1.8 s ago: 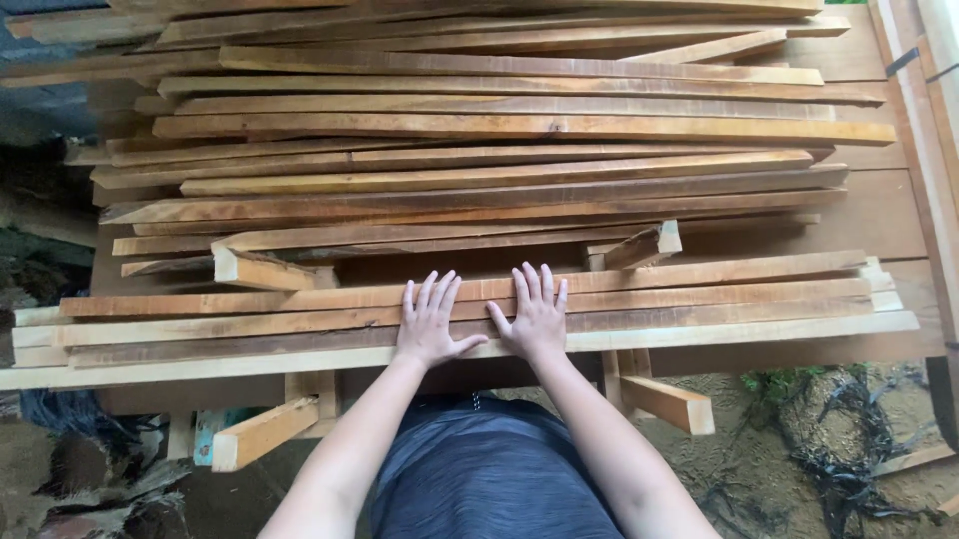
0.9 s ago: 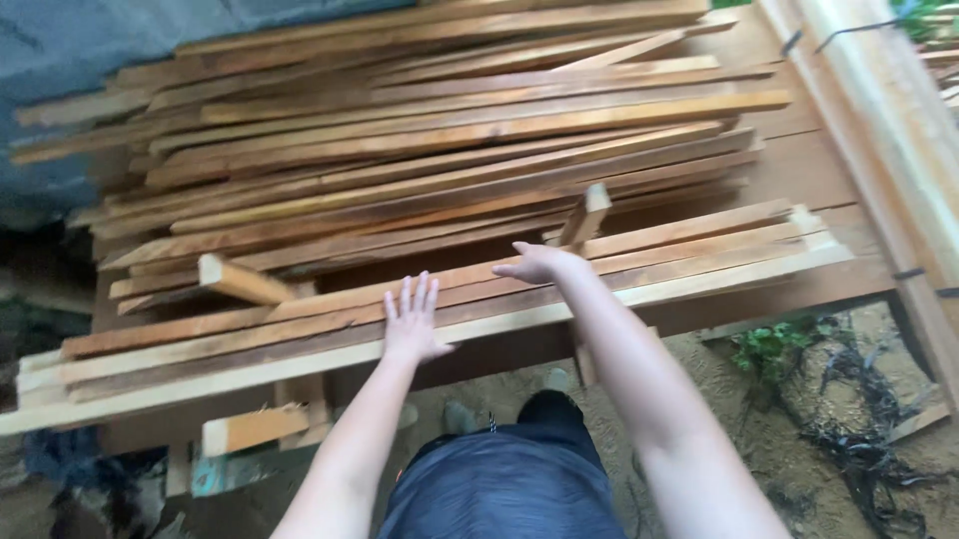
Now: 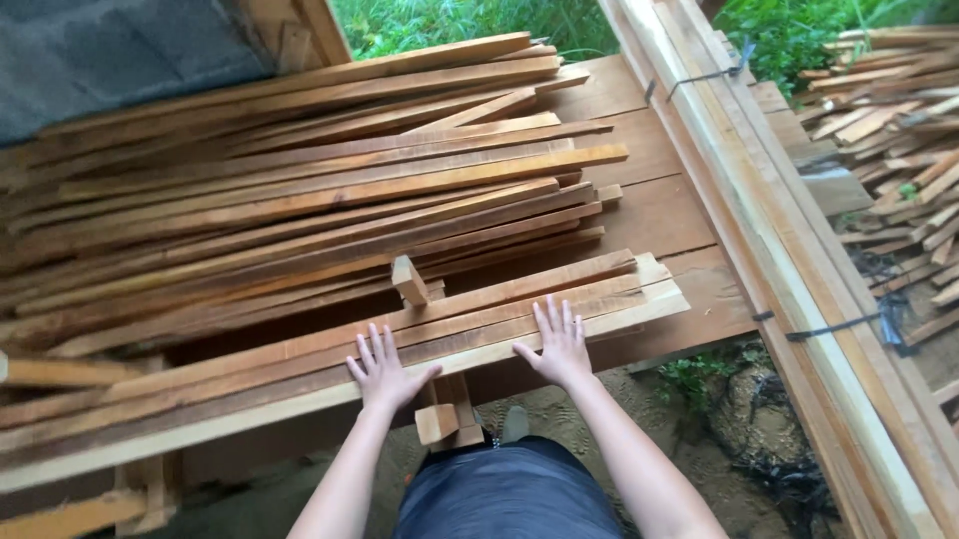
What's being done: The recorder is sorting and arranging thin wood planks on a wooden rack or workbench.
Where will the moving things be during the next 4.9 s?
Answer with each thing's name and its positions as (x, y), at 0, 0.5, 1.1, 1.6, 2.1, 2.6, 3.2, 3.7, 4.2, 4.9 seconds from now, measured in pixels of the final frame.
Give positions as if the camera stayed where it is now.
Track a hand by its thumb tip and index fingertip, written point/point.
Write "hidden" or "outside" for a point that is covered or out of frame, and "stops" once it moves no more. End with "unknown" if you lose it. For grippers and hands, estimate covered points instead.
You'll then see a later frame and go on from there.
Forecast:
pale cream wood plank: (352, 391) (352, 391) (352, 391) (352, 391) (352, 391) (352, 391) (352, 391) (352, 391) (339, 406) (361, 369)
left hand: (439, 367)/(386, 327) (434, 373)/(382, 330) (528, 322)/(484, 282) (545, 358)/(521, 294) (537, 361)/(526, 296) (536, 360)/(526, 296) (536, 358)/(523, 295) (536, 358)/(522, 295) (530, 367)/(514, 300) (501, 373)/(477, 303)
right hand: (514, 348)/(537, 305) (514, 354)/(534, 310) (628, 317)/(635, 284) (652, 306)/(665, 296) (632, 318)/(646, 301) (631, 310)/(638, 296) (626, 312)/(632, 296) (628, 257)/(629, 240) (592, 275)/(590, 254) (639, 270)/(656, 252)

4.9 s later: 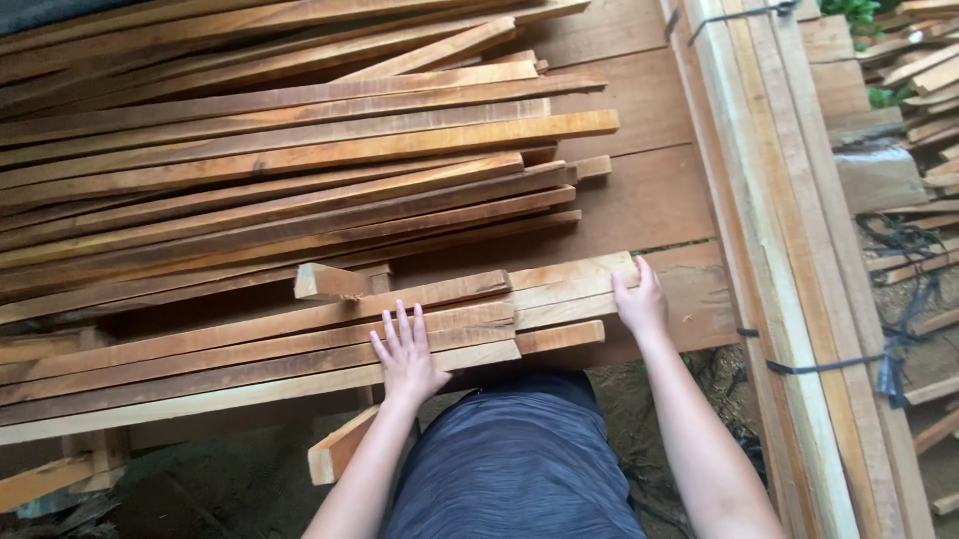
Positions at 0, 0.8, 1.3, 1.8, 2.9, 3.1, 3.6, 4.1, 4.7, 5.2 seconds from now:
pale cream wood plank: (262, 391) (303, 387) stops
dark brown wood plank: (258, 371) (233, 371) (237, 378) stops
orange-brown wood plank: (258, 352) (233, 352) stops
reddish orange wood plank: (262, 326) (237, 326) (251, 329) stops
light tan wood plank: (569, 269) (506, 285) (527, 280) stops
pale blond wood plank: (566, 310) (566, 310) (566, 310) (499, 335) (457, 336) (532, 317) stops
left hand: (441, 377)/(416, 305) (473, 372)/(448, 304) (467, 374)/(444, 306) (458, 377)/(434, 311) (534, 326)/(506, 274) (534, 329)/(512, 276) (532, 320)/(514, 273) (537, 328)/(515, 274) stops
right hand: (610, 277)/(635, 256) (535, 286)/(566, 277) (563, 327)/(594, 304) (525, 299)/(562, 290) (566, 264)/(566, 275) (583, 260)/(582, 272) (556, 299)/(587, 268) (595, 286)/(600, 268) (596, 237)/(572, 264) (607, 261)/(601, 275)

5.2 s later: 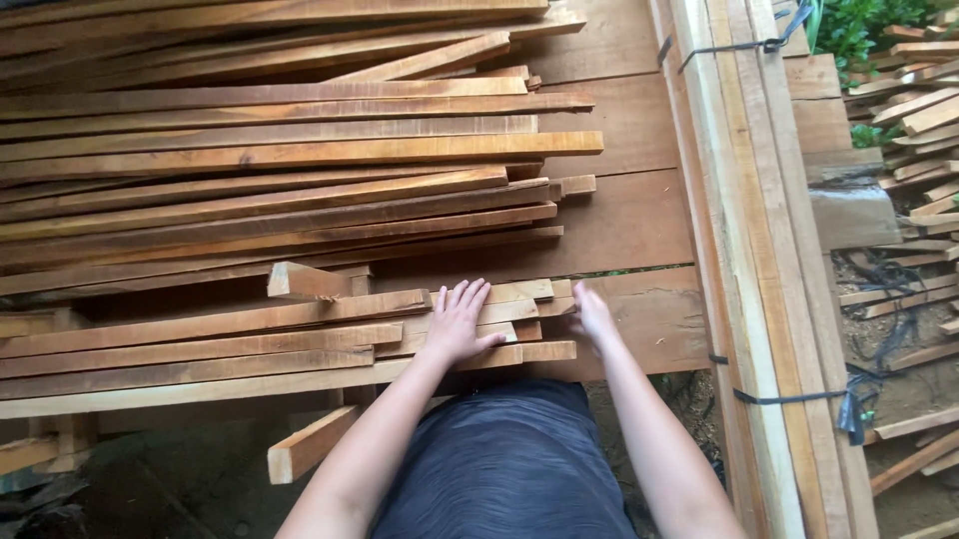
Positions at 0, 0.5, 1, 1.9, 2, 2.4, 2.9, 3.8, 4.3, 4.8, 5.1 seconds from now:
pale blond wood plank: (498, 332) (498, 332) (505, 333) (523, 333) stops
right hand: (578, 279)/(573, 292) (524, 332)/(532, 332) (541, 333)/(547, 335) (583, 298)/(575, 306) (589, 274)/(565, 287) (557, 266)/(561, 286) (563, 263)/(565, 285) (541, 351)/(551, 324) (562, 331)/(565, 324) (575, 281)/(559, 297) (572, 283)/(560, 297)

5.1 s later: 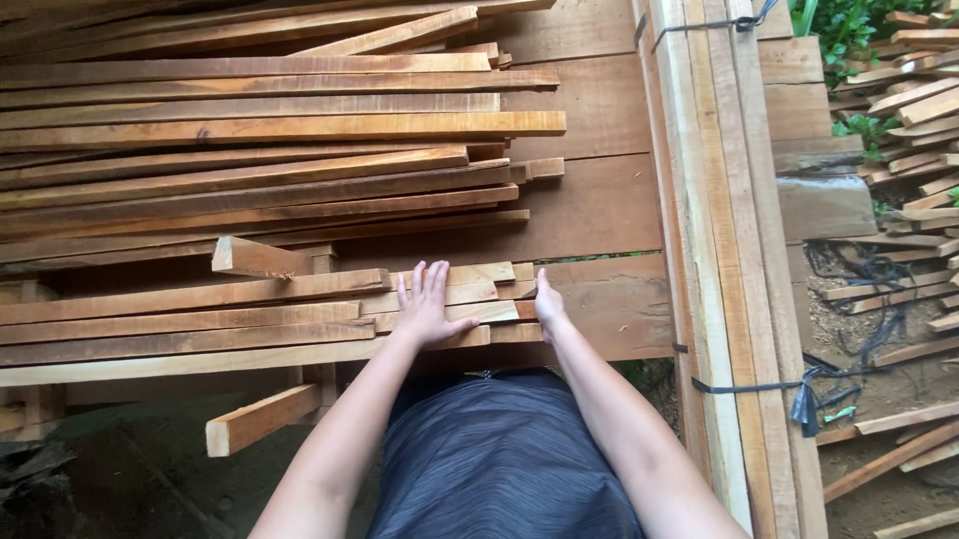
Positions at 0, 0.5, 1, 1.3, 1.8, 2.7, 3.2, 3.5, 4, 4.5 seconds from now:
pale cream wood plank: (247, 359) (247, 359) (247, 359) (247, 359) (247, 359) (247, 359) (247, 359) (247, 359) (247, 359) (211, 355)
dark brown wood plank: (187, 344) (187, 344) (187, 344) (187, 344) (187, 344) (187, 344) (187, 344) (187, 344) (187, 344) (218, 335)
orange-brown wood plank: (181, 323) (181, 323) (181, 323) (181, 323) (181, 323) (181, 323) (181, 323) (181, 323) (181, 323) (212, 313)
light tan wood plank: (462, 274) (462, 274) (460, 271) (463, 271) (486, 265) (484, 267) (471, 268) stops
left hand: (474, 324)/(446, 264) (471, 314)/(443, 263) (462, 283)/(447, 260) (466, 274)/(456, 269) (494, 269)/(484, 261) (497, 291)/(485, 257) (487, 333)/(471, 280) (491, 323)/(478, 281) (501, 330)/(490, 282) (536, 318)/(533, 270)
right hand: (540, 266)/(532, 281) (540, 263)/(526, 280) (534, 257)/(532, 274) (540, 242)/(515, 253) (550, 235)/(517, 243) (526, 240)/(505, 259) (546, 243)/(521, 252) (538, 244)/(515, 251) (540, 238)/(517, 249) (547, 224)/(538, 239)

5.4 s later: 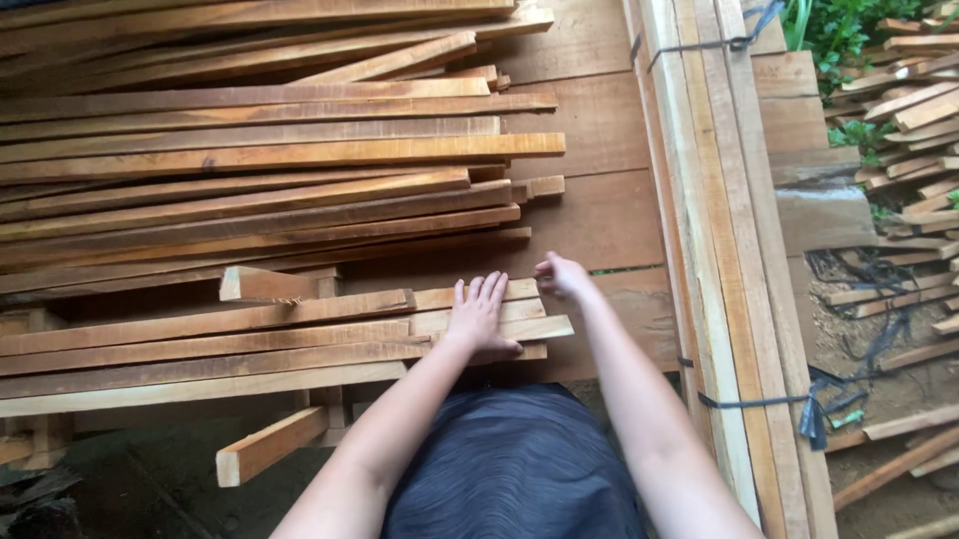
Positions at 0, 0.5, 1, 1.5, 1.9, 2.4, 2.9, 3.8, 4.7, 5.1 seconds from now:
pale cream wood plank: (207, 386) (207, 386) (207, 386) (249, 386) (270, 379) (252, 365) (252, 365) (252, 365) (190, 377) (238, 376)
dark brown wood plank: (213, 367) (213, 367) (213, 367) (213, 367) (213, 367) (213, 367) (213, 367) (213, 367) (161, 356) (214, 356)
orange-brown wood plank: (205, 346) (205, 346) (205, 346) (205, 346) (205, 346) (205, 346) (205, 346) (205, 346) (168, 334) (219, 334)
reddish orange wood plank: (207, 320) (207, 320) (207, 320) (207, 320) (207, 320) (207, 320) (207, 320) (207, 320) (151, 320) (216, 317)
pale blond wood plank: (509, 331) (493, 332) (484, 335) (479, 333) (479, 333) (479, 333) (479, 333) (479, 333) (479, 333) hidden
left hand: (517, 349)/(503, 275) (518, 348)/(502, 274) (518, 343)/(505, 281) (473, 367)/(473, 342) (511, 360)/(509, 336) (511, 363)/(511, 297) (518, 368)/(510, 298) (344, 374)/(343, 292) (335, 377)/(345, 300) (391, 372)/(403, 302)
right hand: (553, 251)/(537, 267) (532, 271)/(526, 281) (538, 276)/(532, 283) (540, 280)/(532, 289) (541, 280)/(530, 290) (546, 283)/(532, 286) (542, 288)/(533, 294) (355, 358)/(338, 302) (359, 384)/(350, 300) (422, 372)/(405, 291)

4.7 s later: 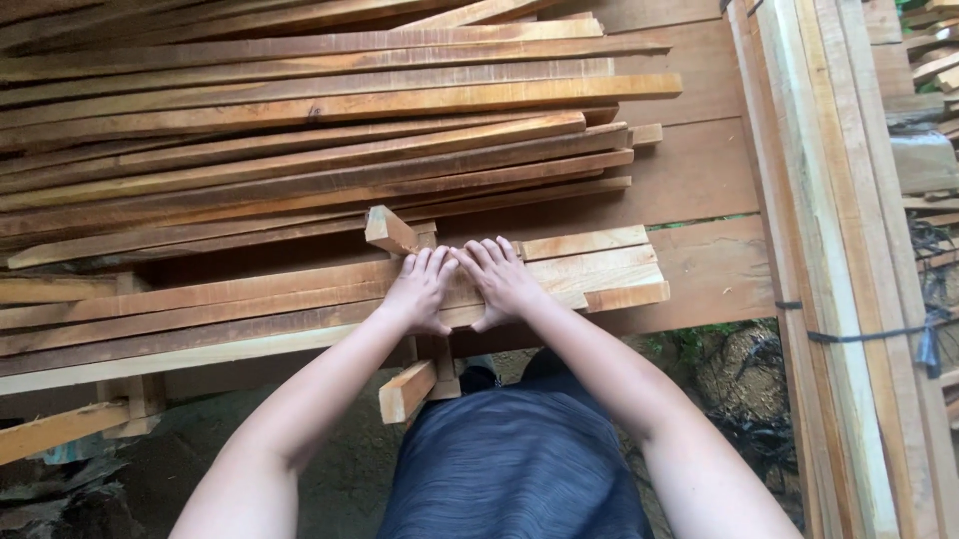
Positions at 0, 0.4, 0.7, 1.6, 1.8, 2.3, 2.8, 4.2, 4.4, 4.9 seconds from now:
pale cream wood plank: (292, 341) (343, 338) (427, 323) (439, 327) stops
dark brown wood plank: (240, 329) (307, 322) (394, 308) (409, 311) stops
orange-brown wood plank: (240, 308) (307, 301) (395, 288) (407, 289) (407, 289) (407, 289) (407, 289) (407, 289) (386, 297) (395, 291)
reddish orange wood plank: (240, 287) (321, 277) (406, 260) (418, 256) (403, 263) (387, 269) stops
left hand: (445, 333)/(453, 255) (503, 325)/(513, 254) (601, 308)/(611, 239) (613, 308)/(604, 240) (612, 308)/(607, 239) (611, 309)/(606, 241) (609, 310)/(603, 243) (626, 302)/(603, 244) (611, 267)/(600, 251) (633, 305)/(616, 244)
right hand: (476, 336)/(461, 253) (538, 321)/(518, 242) (637, 305)/(617, 226) (635, 181)/(621, 218) (612, 193)/(606, 220) (599, 208)/(592, 214) (644, 200)/(625, 213) (657, 206)/(635, 220) (643, 207)/(619, 221) (623, 223)/(632, 226)

